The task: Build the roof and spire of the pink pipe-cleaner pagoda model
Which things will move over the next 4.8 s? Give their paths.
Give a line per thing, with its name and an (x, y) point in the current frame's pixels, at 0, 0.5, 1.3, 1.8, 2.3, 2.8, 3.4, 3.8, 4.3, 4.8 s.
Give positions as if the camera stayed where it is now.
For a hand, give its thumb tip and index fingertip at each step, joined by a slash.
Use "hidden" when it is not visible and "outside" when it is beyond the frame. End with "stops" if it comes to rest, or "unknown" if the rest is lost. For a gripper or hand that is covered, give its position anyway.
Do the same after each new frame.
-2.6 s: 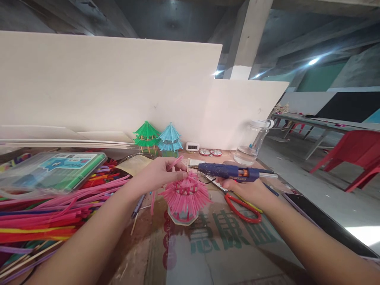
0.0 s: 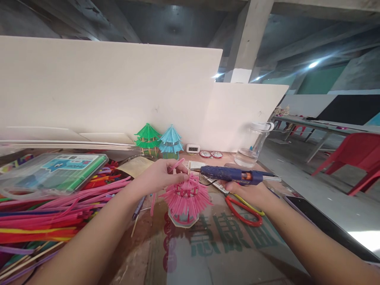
dark blue hot glue gun: (233, 175) (232, 175) (230, 176) (229, 171) (216, 152) (216, 155) (216, 161) stops
long pink pipe cleaner: (154, 196) (154, 197) (154, 198) (154, 198) (137, 196) (137, 201) (135, 189) (150, 200) (167, 212) (175, 218)
left hand: (189, 177)/(185, 180) (189, 178)/(185, 179) (189, 177)/(185, 179) (190, 177)/(186, 178) (176, 184)/(179, 171) (182, 186)/(189, 181) (167, 141)/(163, 155) (186, 174)/(182, 178) (187, 174)/(181, 186) (190, 178)/(180, 190)
right hand: (225, 185)/(224, 184) (222, 185)/(223, 183) (221, 185)/(226, 183) (217, 175)/(223, 183) (208, 156)/(210, 156) unknown

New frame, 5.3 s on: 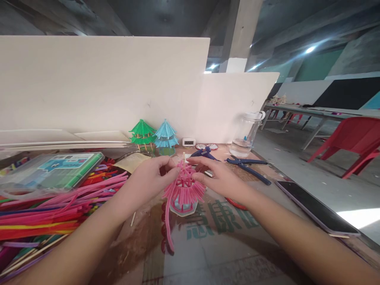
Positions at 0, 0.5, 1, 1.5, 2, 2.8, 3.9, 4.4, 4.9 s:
long pink pipe cleaner: (168, 204) (172, 200) (173, 203) (174, 201) (173, 200) stops
left hand: (181, 168)/(174, 179) (183, 168)/(179, 178) (183, 168)/(180, 178) (184, 168)/(182, 177) (184, 168)/(179, 179) (184, 168)/(182, 176) (187, 166)/(184, 177) (186, 165)/(184, 174) (185, 165)/(183, 171)
right hand: (190, 174)/(184, 161) (190, 174)/(180, 165) (195, 162)/(186, 156) (192, 161)/(182, 148) (193, 162)/(179, 153) (193, 163)/(179, 153) (193, 162)/(179, 152) (193, 163)/(179, 154) (192, 164)/(183, 148)

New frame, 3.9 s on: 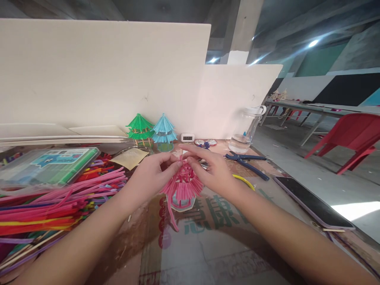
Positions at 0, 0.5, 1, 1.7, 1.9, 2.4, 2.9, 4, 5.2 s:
dark blue hot glue gun: (204, 146) (204, 146) (204, 146) (204, 146) (204, 146) (204, 146) (204, 146) (204, 146) (227, 143)
left hand: (185, 161)/(181, 173) (184, 161)/(182, 170) (182, 160)/(180, 167) (180, 161)/(175, 172) (181, 161)/(178, 171) (182, 159)/(180, 168) (174, 155)/(174, 157) (183, 175)/(167, 177) (173, 182)/(166, 191)
right hand: (191, 158)/(176, 147) (191, 158)/(176, 149) (190, 160)/(180, 143) (190, 160)/(175, 148) (190, 160)/(175, 148) (192, 158)/(179, 142) (194, 156)/(178, 147) (213, 151)/(219, 157) (220, 158)/(219, 164)

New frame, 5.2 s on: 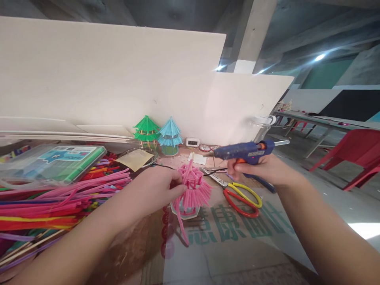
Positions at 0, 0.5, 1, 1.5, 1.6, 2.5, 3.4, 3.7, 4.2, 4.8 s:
dark blue hot glue gun: (245, 151) (233, 171) (231, 171) (230, 172) (230, 172) (232, 171) (233, 172) (243, 160) (213, 147) (207, 154)
long pink pipe cleaner: (178, 203) (179, 200) (180, 201) (179, 200) (179, 200) (179, 199) (178, 200) (178, 199) (177, 198) (177, 195)
left hand: (181, 187)/(173, 196) (183, 185)/(173, 196) (185, 185)/(176, 195) (184, 185)/(175, 195) (185, 185)/(175, 195) (184, 184)/(176, 194) (183, 184)/(175, 194) (183, 185)/(176, 194) (183, 182)/(173, 192) (179, 173)/(171, 186)
right hand: (232, 166)/(230, 171) (222, 188)/(230, 182) (218, 186)/(230, 180) (218, 186)/(230, 180) (217, 187)/(229, 181) (218, 184)/(229, 180) (220, 186)/(232, 180) (232, 173)/(231, 175) (210, 151)/(212, 152) (207, 157)/(208, 155)

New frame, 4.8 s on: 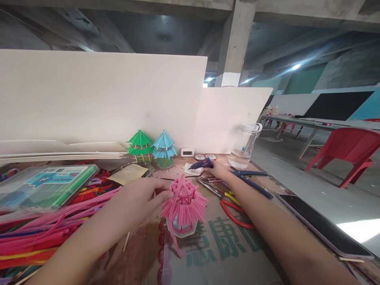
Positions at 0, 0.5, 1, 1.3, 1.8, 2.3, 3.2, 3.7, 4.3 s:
long pink pipe cleaner: (171, 214) (172, 213) (172, 217) (173, 218) (177, 218) (180, 215) (180, 221) stops
left hand: (173, 189)/(165, 203) (175, 177)/(175, 179) (184, 183)/(182, 187) (185, 182)/(182, 190) (185, 182)/(182, 190) (186, 182)/(183, 188) (183, 181)/(183, 184) (185, 181)/(184, 186) (182, 203)/(171, 214)
right hand: (202, 168)/(203, 165) (219, 156)/(218, 158) (186, 180)/(183, 180) (184, 183)/(184, 185) (184, 184)/(185, 185) (186, 180)/(185, 185) stops

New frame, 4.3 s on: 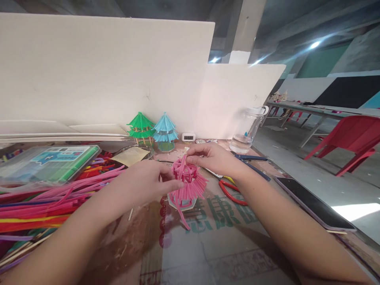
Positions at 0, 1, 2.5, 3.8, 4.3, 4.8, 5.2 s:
left hand: (181, 179)/(170, 190) (182, 154)/(183, 155) (186, 172)/(190, 155) (188, 171)/(191, 155) (188, 170)/(192, 155) (185, 169)/(187, 154) (164, 142)/(162, 155)
right hand: (185, 160)/(184, 164) (185, 160)/(183, 165) (186, 161)/(184, 165) (187, 160)/(184, 164) (188, 160)/(184, 164) (207, 154)/(204, 156) (222, 160)/(226, 170)

